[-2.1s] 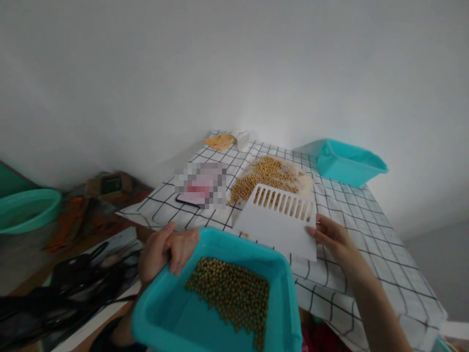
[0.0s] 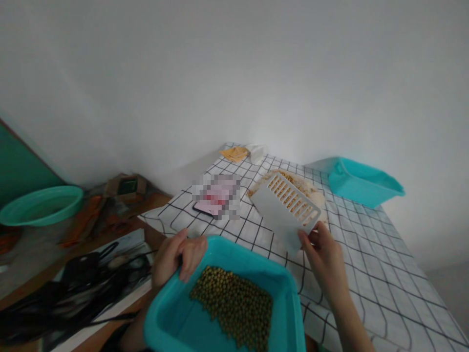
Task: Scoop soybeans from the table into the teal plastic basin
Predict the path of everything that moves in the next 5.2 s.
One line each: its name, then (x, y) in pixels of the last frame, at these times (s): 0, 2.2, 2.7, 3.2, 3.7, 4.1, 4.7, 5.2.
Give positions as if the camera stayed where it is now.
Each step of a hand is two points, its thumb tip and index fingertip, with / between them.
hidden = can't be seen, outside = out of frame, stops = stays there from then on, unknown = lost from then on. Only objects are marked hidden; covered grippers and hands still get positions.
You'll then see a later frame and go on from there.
teal plastic basin: (226, 300) (214, 300) (216, 299) (214, 301) (227, 301) (229, 303) (232, 305) (234, 308)
white slotted plastic scraper: (287, 209) (279, 213) (266, 219) (266, 220) (305, 212) (302, 213) stops
left hand: (186, 229)/(176, 280) (176, 229)/(163, 278) (174, 224)/(166, 275) (173, 223)/(166, 274) (191, 231)/(177, 284) unknown
right hand: (296, 232)/(299, 228) (303, 227)/(301, 222) (290, 230)/(286, 225) (292, 230)/(287, 226) (325, 229)/(325, 223) (323, 230)/(323, 226) stops

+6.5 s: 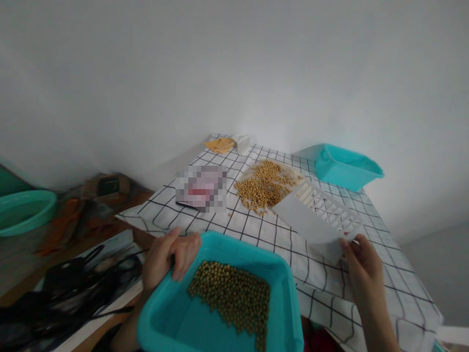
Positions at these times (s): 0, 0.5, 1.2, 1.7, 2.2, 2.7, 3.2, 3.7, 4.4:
white slotted plastic scraper: (317, 217) (313, 216) (309, 217) (306, 218) (301, 214) (297, 214) (295, 213) (301, 215) (301, 218)
right hand: (341, 240)/(341, 236) (336, 241)/(337, 237) (332, 239)/(331, 234) (330, 239)/(329, 235) (325, 235)/(323, 229) (321, 233)/(320, 227) (320, 233)/(319, 228) (323, 233)/(322, 227) (326, 238)/(325, 230)

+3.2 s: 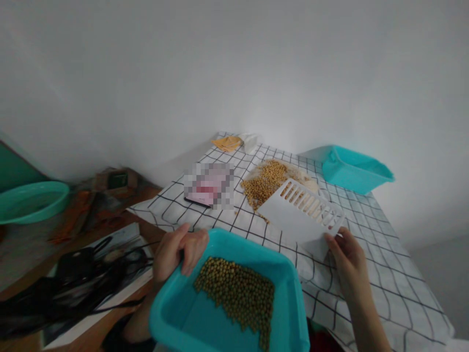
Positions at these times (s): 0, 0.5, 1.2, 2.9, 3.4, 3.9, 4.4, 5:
white slotted plastic scraper: (301, 214) (307, 216) (307, 220) (279, 209) (268, 221) (295, 205) (296, 203) (286, 197)
right hand: (326, 235)/(325, 230) (329, 235)/(328, 229) (332, 241)/(331, 233) (304, 223)/(302, 218) (294, 229)/(290, 223) (315, 221)/(314, 216) (317, 219)/(316, 215) (309, 214)/(308, 210)

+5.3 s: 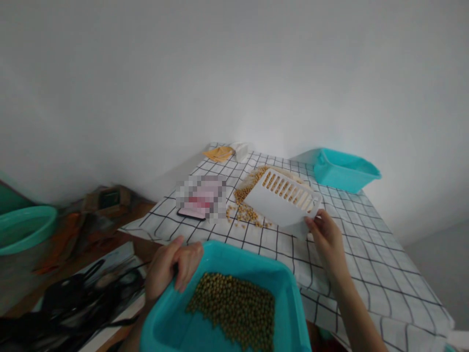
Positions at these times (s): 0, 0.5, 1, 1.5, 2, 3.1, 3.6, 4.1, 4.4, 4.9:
teal plastic basin: (226, 303) (227, 307) (225, 310) stops
white slotted plastic scraper: (283, 200) (315, 219) (312, 227) (310, 229) (305, 227) (286, 228) (292, 220) (280, 233) (285, 226) (293, 216)
right hand: (306, 219)/(305, 215) (338, 243)/(337, 238) (336, 248)/(335, 243) (337, 251)/(336, 247) (330, 247)/(328, 241) (313, 238)/(312, 232) (316, 234)/(315, 228) (308, 241)/(306, 237) (313, 237)/(309, 231) (315, 232)/(314, 224)

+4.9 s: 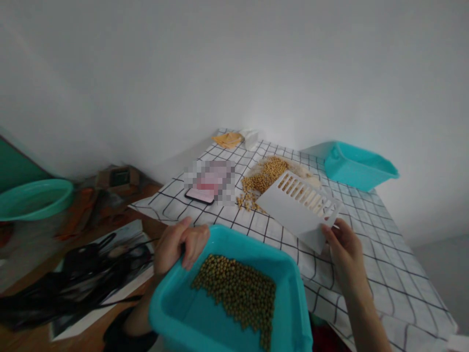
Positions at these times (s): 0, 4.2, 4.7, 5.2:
white slotted plastic scraper: (300, 208) (247, 213) (288, 196) (286, 197)
right hand: (322, 226)/(321, 218) (270, 217)/(267, 216) (308, 212)/(308, 208) (307, 212)/(306, 208)

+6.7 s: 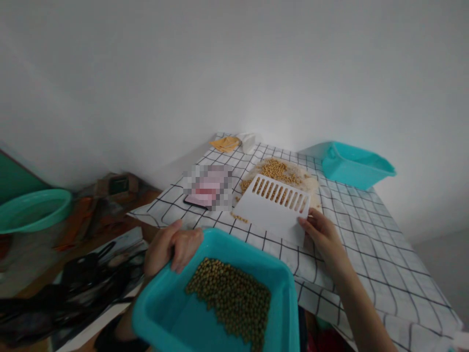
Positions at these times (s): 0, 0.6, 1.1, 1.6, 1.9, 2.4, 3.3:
teal plastic basin: (219, 295) (218, 294) (218, 293) (218, 294) (228, 296) stops
white slotted plastic scraper: (273, 207) (266, 220) (274, 210) (294, 201) (286, 204) stops
right hand: (297, 218)/(296, 216) (292, 226)/(287, 221) (301, 223)/(295, 215) (316, 218)/(313, 212) (309, 219)/(306, 212) (310, 221)/(308, 215) (309, 223)/(306, 218)

